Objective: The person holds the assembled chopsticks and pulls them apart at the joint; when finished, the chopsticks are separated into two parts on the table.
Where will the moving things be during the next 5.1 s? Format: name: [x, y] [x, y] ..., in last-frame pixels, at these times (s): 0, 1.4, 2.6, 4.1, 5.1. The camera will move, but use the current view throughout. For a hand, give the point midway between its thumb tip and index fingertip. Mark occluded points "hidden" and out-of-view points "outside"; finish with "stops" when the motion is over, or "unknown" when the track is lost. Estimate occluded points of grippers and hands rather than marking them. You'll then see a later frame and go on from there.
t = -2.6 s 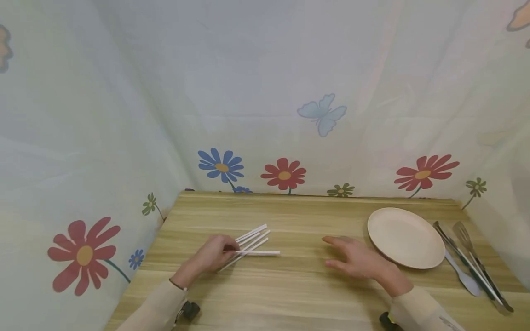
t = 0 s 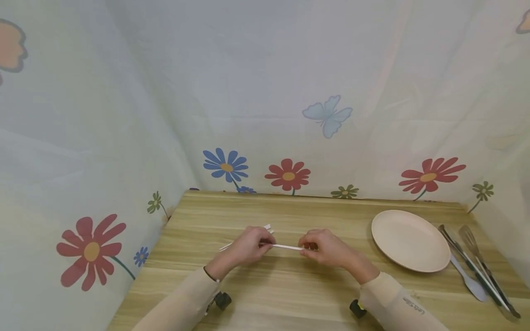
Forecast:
white chopstick tip half: [274, 246] [292, 246] hidden [282, 242] [283, 254]
white chopstick handle half: [297, 248] [319, 249] hidden [349, 268] [347, 297]
left hand: [269, 243] [286, 245] unknown
right hand: [294, 249] [313, 248] unknown

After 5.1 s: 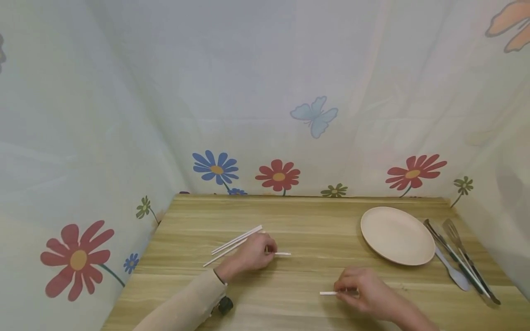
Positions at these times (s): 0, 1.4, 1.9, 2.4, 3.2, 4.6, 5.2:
white chopstick handle half: [338, 293] [335, 307] [335, 312] [335, 313] stops
left hand: [269, 252] [268, 258] [269, 259] [265, 252] [247, 250] [231, 258] [228, 258]
right hand: [328, 290] [324, 305] [324, 311] [325, 312] [326, 313] stops

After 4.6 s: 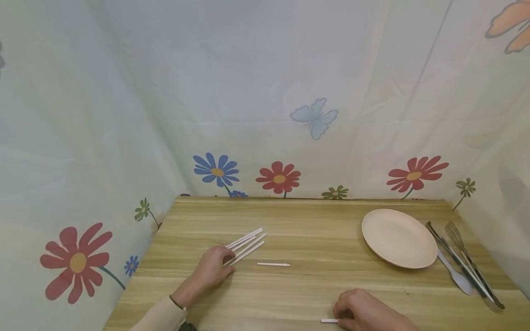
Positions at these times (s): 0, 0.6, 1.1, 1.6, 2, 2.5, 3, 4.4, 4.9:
white chopstick tip half: [229, 264] [229, 263] [229, 263] [229, 261] [229, 259] [233, 254] [241, 249] [265, 247] [272, 247]
white chopstick handle half: [253, 249] [252, 249] [250, 248] [250, 246] [249, 244] [256, 242] [264, 238] [291, 246] [297, 247]
left hand: [231, 260] [229, 261] [228, 260] [227, 259] [226, 255] [231, 252] [237, 247] [259, 245] [264, 245]
right hand: [329, 319] [329, 319] [330, 319] [330, 320] [329, 320] [328, 309] [323, 289] [310, 254] [304, 248]

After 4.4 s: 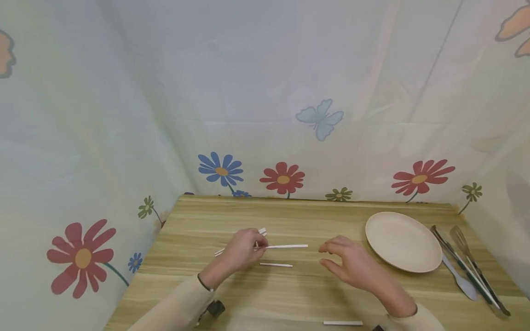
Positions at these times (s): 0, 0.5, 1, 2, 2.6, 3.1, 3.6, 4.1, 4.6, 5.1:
white chopstick tip half: [268, 247] [275, 247] [278, 248] [283, 249] [286, 251] [286, 250] [256, 235] [269, 243] [271, 245] [273, 247]
white chopstick handle half: [294, 246] [300, 248] [302, 249] [307, 249] [310, 252] [311, 251] [352, 242] [349, 245] [348, 250] [347, 258]
left hand: [262, 245] [267, 245] [271, 246] [281, 248] [286, 249] [286, 247] [254, 233] [267, 241] [270, 244] [271, 246]
right hand: [314, 255] [307, 249] [302, 248] [298, 248] [300, 250] [301, 249] [333, 239] [331, 243] [329, 249] [328, 257]

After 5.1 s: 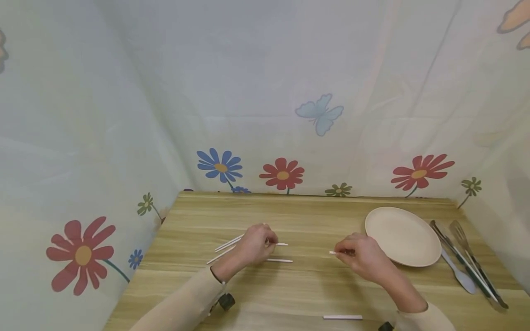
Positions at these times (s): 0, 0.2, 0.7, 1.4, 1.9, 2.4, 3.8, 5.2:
white chopstick tip half: [272, 244] [273, 245] [274, 249] [276, 253] [276, 255] stops
white chopstick handle half: [346, 254] [346, 257] [345, 264] [343, 277] [342, 285] [341, 290] [341, 299] [340, 306]
left hand: [271, 243] [271, 244] [271, 247] [272, 251] [273, 252] [273, 252] [273, 255] [247, 250]
right hand: [327, 253] [328, 257] [326, 263] [324, 275] [323, 283] [322, 287] [323, 297] [323, 304]

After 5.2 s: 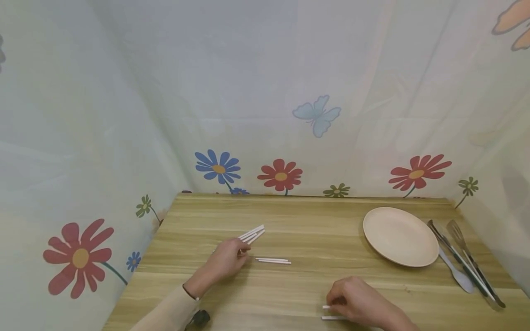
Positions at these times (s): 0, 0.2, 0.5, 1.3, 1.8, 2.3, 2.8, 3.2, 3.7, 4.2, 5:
white two-piece chopstick: [252, 241] [252, 241] [252, 241] [252, 241] [252, 241] [252, 241] [240, 249] [241, 248] [244, 250] [251, 249] [267, 244]
left hand: [245, 251] [238, 252] [233, 253] [227, 256] [227, 258] [226, 259] [226, 259] [226, 260] [225, 259] [225, 253] [236, 240]
right hand: [321, 304] [321, 306] [321, 307] [323, 309] [323, 313] [323, 313] [324, 313] [326, 315] [327, 316] [327, 305] [319, 258]

